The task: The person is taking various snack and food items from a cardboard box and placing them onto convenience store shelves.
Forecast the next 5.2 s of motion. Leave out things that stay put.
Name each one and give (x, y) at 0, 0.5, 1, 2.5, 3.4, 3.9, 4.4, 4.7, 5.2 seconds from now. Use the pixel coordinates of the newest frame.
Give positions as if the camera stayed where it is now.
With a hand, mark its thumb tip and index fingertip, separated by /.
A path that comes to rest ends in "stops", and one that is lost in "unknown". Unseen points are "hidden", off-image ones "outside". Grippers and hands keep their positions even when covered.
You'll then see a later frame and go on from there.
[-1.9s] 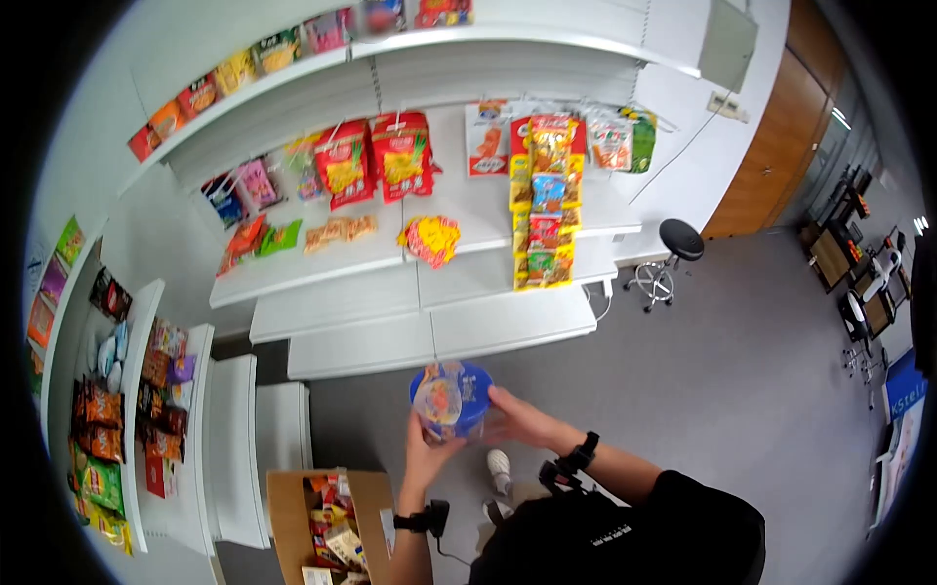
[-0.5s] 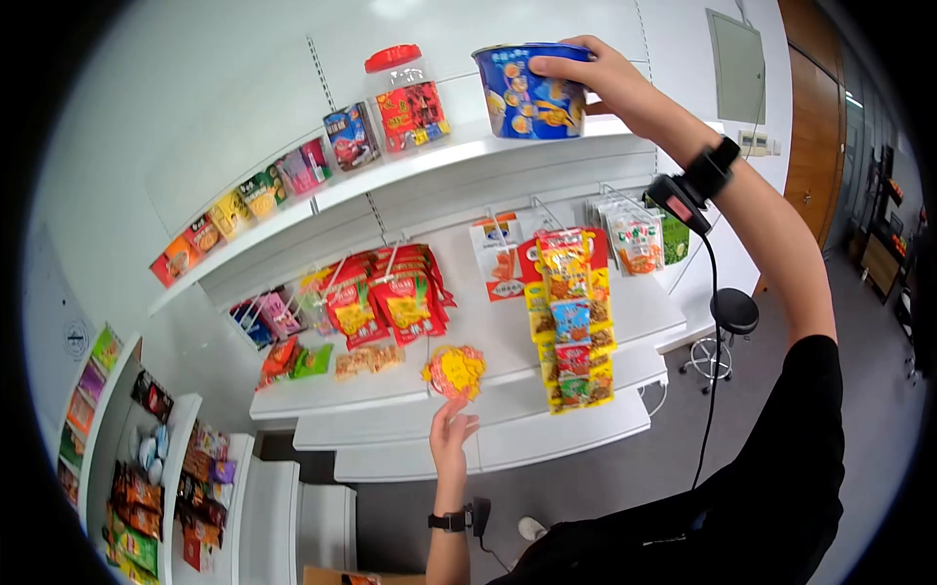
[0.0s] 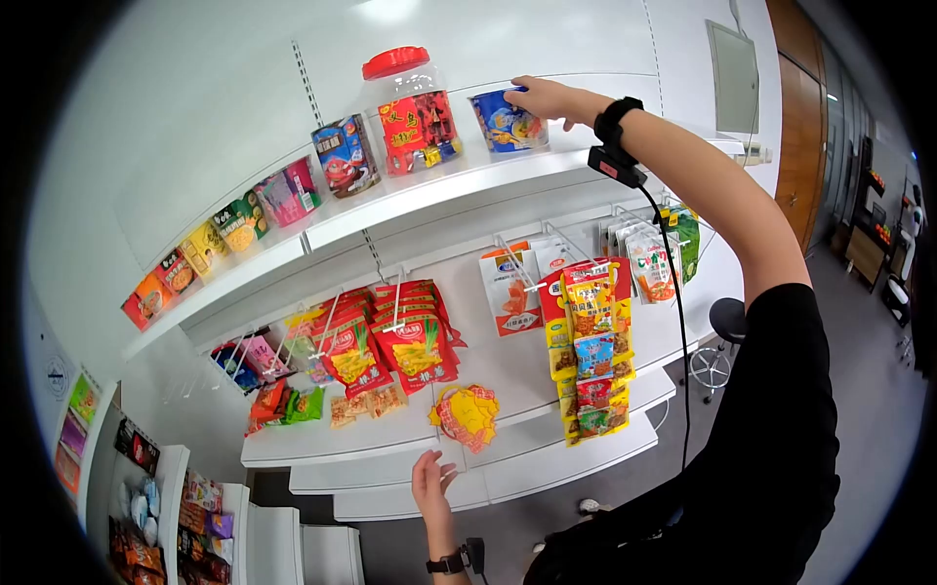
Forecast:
blue instant noodle cup: (509, 120) (499, 120) (479, 115) (479, 115) (479, 115) (479, 115) (479, 115) (479, 115) hidden
left hand: (431, 464)/(432, 452) (426, 455)/(430, 445) (433, 482)/(438, 472) outside outside outside outside unknown
right hand: (502, 96)/(515, 85) (501, 96)/(512, 98) (518, 73)/(529, 77) outside outside outside outside outside outside

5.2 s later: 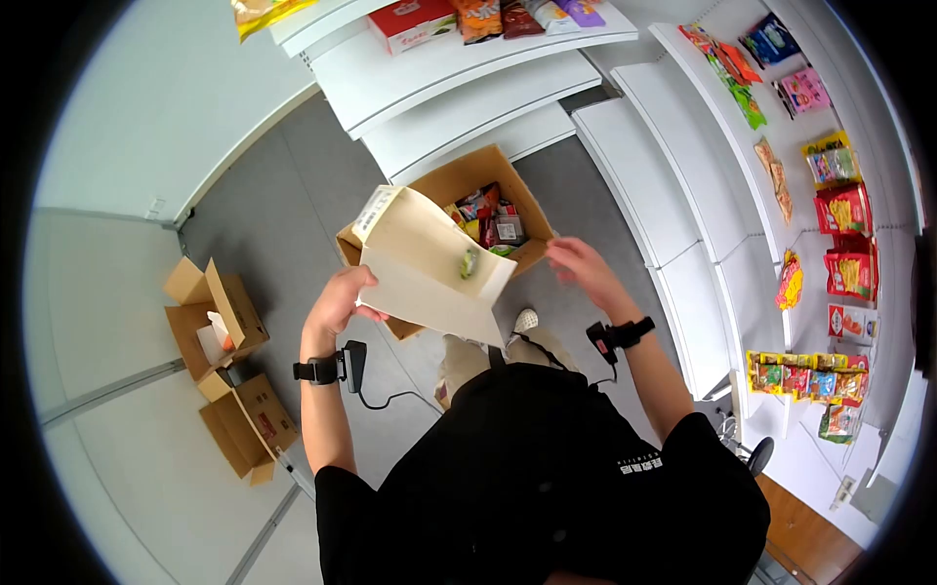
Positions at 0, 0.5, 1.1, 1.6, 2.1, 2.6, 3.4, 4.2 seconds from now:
cream tea box with orange pictures: (430, 266) (520, 270) (555, 214) (541, 250) (553, 325) (564, 312) (532, 334) (417, 426)
left hand: (373, 274)/(386, 284) (460, 220)/(494, 245) (595, 325)/(556, 269) (535, 333)/(502, 287) (524, 366)/(514, 328) (552, 370)/(528, 300) (534, 413)/(507, 335) (348, 577)/(329, 541)
right hand: (556, 249)/(550, 243) (577, 269)/(578, 268) (615, 249)/(608, 260) (722, 223)/(707, 211) (699, 342)/(656, 296) (694, 367)/(655, 309) (647, 401)/(616, 348) (394, 554)/(361, 533)

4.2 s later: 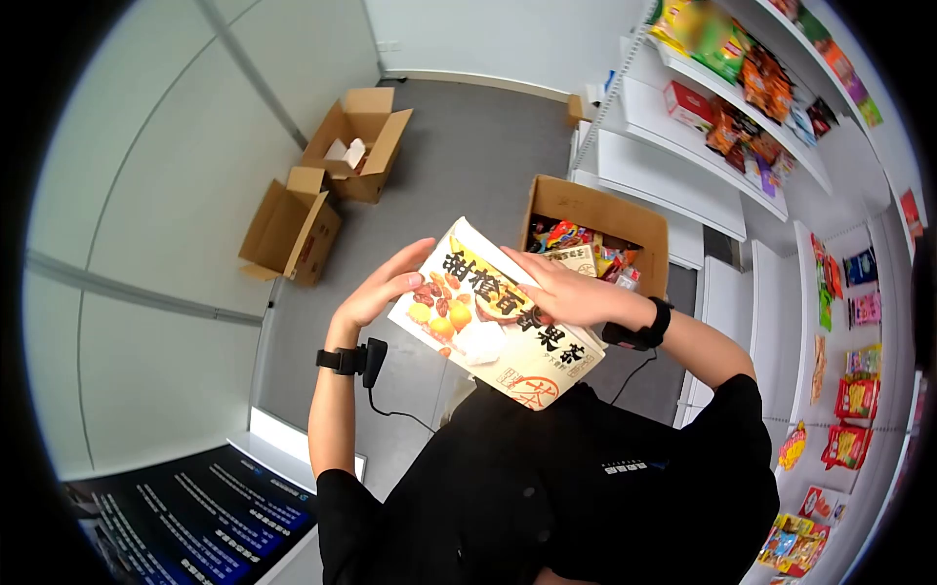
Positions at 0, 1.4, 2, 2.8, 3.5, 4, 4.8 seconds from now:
cream tea box with orange pictures: (495, 317) (357, 183) (358, 136) stops
cream tea box with red date pictures: (571, 260) (571, 260) (571, 260) (571, 260) (571, 260) (590, 256) (592, 232)
left hand: (421, 278)/(433, 246) (263, 140)/(279, 148) (330, 127)/(337, 142) (489, 199)/(489, 207) (595, 228)/(587, 227) (599, 242)/(613, 225) (612, 220)/(605, 197)
right hand: (523, 287)/(508, 248) (360, 74)/(361, 92) (391, 98)/(384, 114) (576, 354)/(563, 336) (707, 329)/(694, 319) (675, 298)/(667, 294) (686, 302)/(680, 298)

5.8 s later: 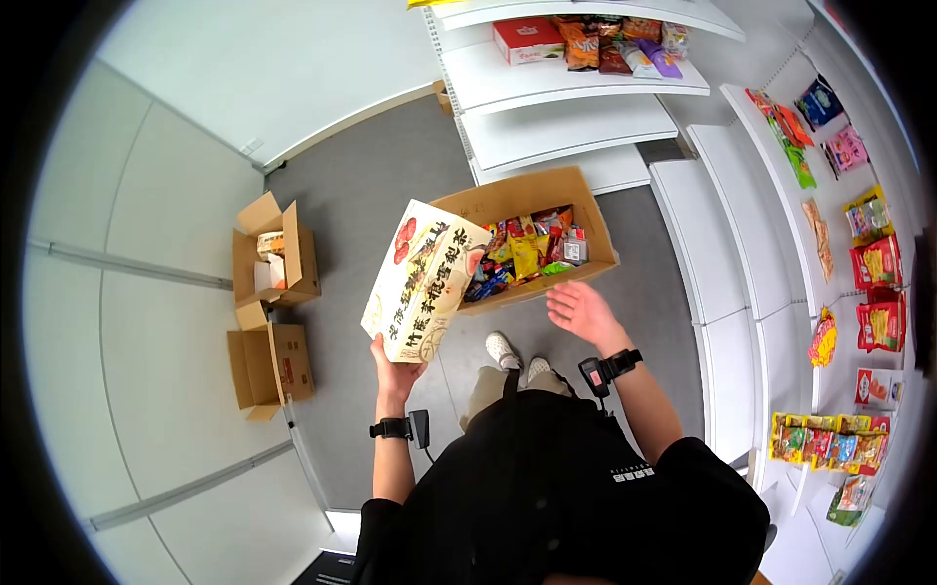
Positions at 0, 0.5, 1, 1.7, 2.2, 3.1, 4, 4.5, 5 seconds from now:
cream tea box with red date pictures: (425, 281) (368, 323) (291, 329) (254, 295) (333, 227) (333, 227) (333, 227) (333, 227) hidden
red and yellow noodle packet: (487, 236) (487, 236) (487, 236) (487, 236) (487, 236) (487, 236) (487, 236) (487, 236) (479, 204)
left hand: (377, 333)/(409, 328) (307, 402)/(338, 386) (243, 397)/(263, 387) (212, 326)/(235, 325) (212, 285)/(222, 288) (354, 253)/(358, 259) (420, 213)/(421, 220) (460, 204)/(458, 210) (478, 206)/(478, 209)
right hand: (572, 282)/(558, 288) (432, 310)/(428, 318) (259, 352)/(275, 347) (226, 262)/(235, 268) (242, 247)/(245, 255) (376, 309)/(375, 305) (453, 264)/(452, 260) (495, 233)/(489, 232) (523, 252)/(517, 251)

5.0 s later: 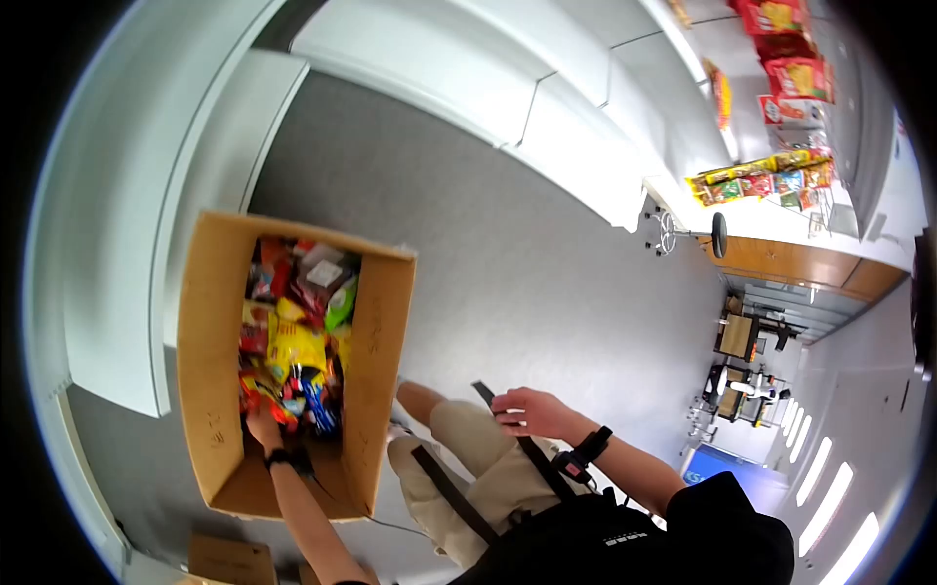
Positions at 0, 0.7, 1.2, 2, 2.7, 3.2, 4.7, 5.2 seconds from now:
red and yellow noodle packet: (265, 398) (457, 549) (692, 525) (757, 74) outside hidden hidden hidden
left hand: (265, 398)/(266, 398) (422, 569)/(434, 564) outside (791, 101)/(756, 81) outside unknown
right hand: (512, 393)/(500, 401) (627, 466)/(607, 486) (746, 481)/(686, 465) (785, 121)/(752, 105) outside outside outside outside

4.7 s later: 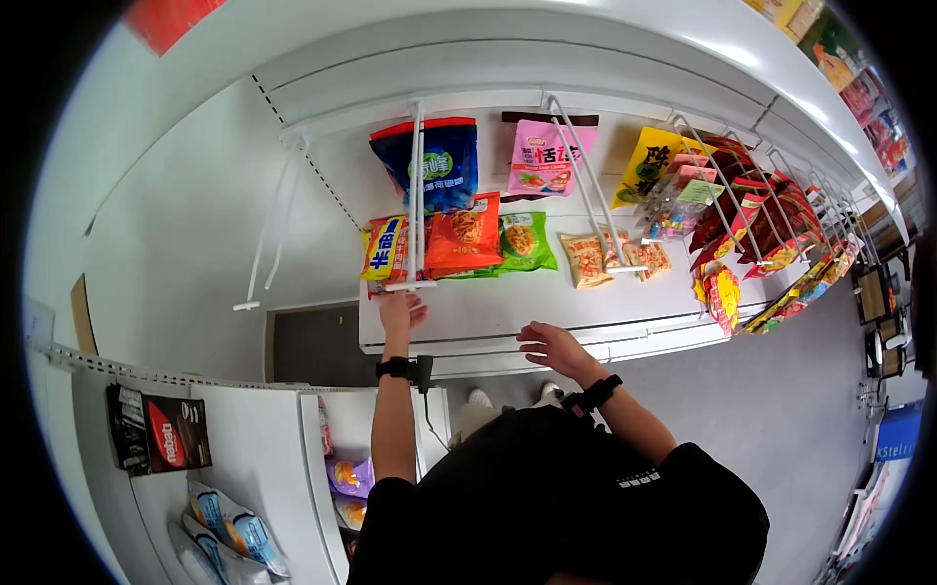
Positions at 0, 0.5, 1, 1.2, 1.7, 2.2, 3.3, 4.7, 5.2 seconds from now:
yellow Lay's chip bag: hidden hidden (509, 548) (509, 548) (509, 548) (509, 548) (506, 551) outside outside
left hand: (402, 279)/(415, 298) (488, 382)/(502, 384) (528, 527)/(535, 517) (555, 577)/(560, 565) outside outside (508, 558)/(507, 559) outside outside
right hand: (537, 324)/(526, 332) (592, 333)/(587, 341) (575, 423)/(574, 429) (559, 493)/(562, 497) (581, 577)/(584, 580) (552, 566)/(555, 571) (624, 536)/(620, 542) (639, 573)/(621, 574) outside

